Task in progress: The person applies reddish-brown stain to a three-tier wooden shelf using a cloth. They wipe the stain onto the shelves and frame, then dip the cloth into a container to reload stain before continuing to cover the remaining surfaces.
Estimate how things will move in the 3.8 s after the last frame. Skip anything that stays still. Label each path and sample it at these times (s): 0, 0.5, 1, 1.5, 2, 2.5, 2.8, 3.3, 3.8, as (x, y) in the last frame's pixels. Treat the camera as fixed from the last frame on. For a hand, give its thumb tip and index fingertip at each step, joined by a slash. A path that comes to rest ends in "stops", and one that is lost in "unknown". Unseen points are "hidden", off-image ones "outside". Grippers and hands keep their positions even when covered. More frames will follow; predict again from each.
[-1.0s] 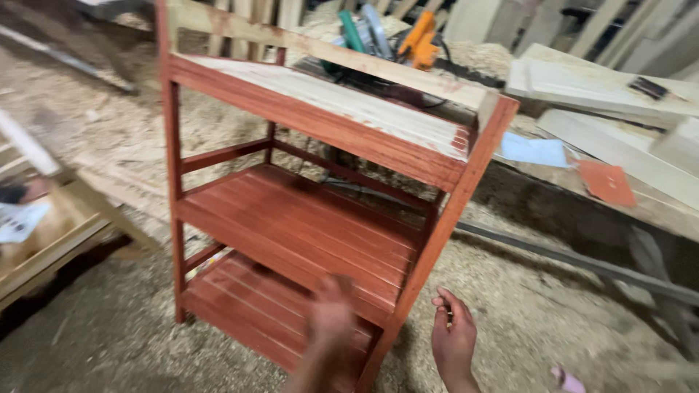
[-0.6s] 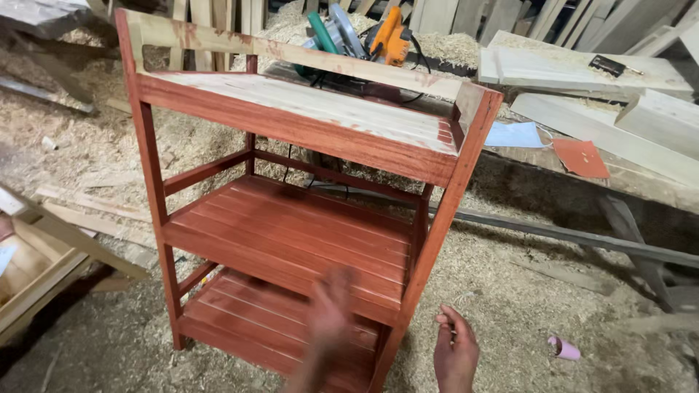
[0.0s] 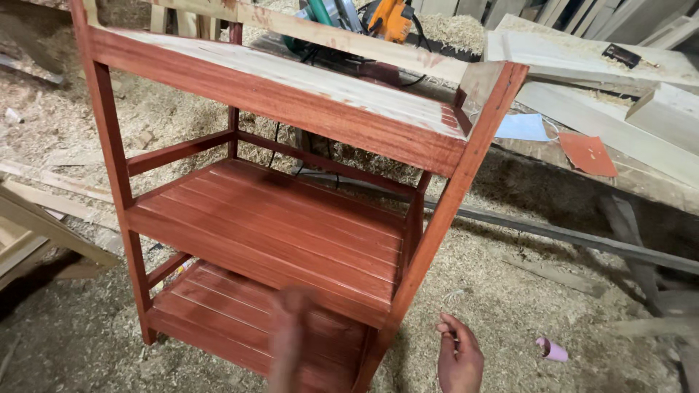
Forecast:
stain-soaked reddish-brown cloth: (295, 299) (375, 316) (253, 272) (104, 230) (159, 187) (451, 165) (370, 143) (110, 59) (214, 86)
left hand: (300, 297)/(293, 293) (386, 331)/(387, 311) (264, 278)/(260, 256) (127, 235)/(108, 216) (174, 191)/(163, 174) (457, 187)/(475, 149) (373, 165)/(394, 134) (135, 68)/(121, 35) (187, 80)/(201, 65)
right hand: (447, 331)/(445, 313) (433, 316)/(431, 299) (404, 327)/(404, 311) (365, 319)/(369, 303) (386, 276)/(392, 261) (487, 262)/(497, 243) (496, 246)/(505, 231) (482, 245)/(491, 229) (353, 124)/(358, 104)

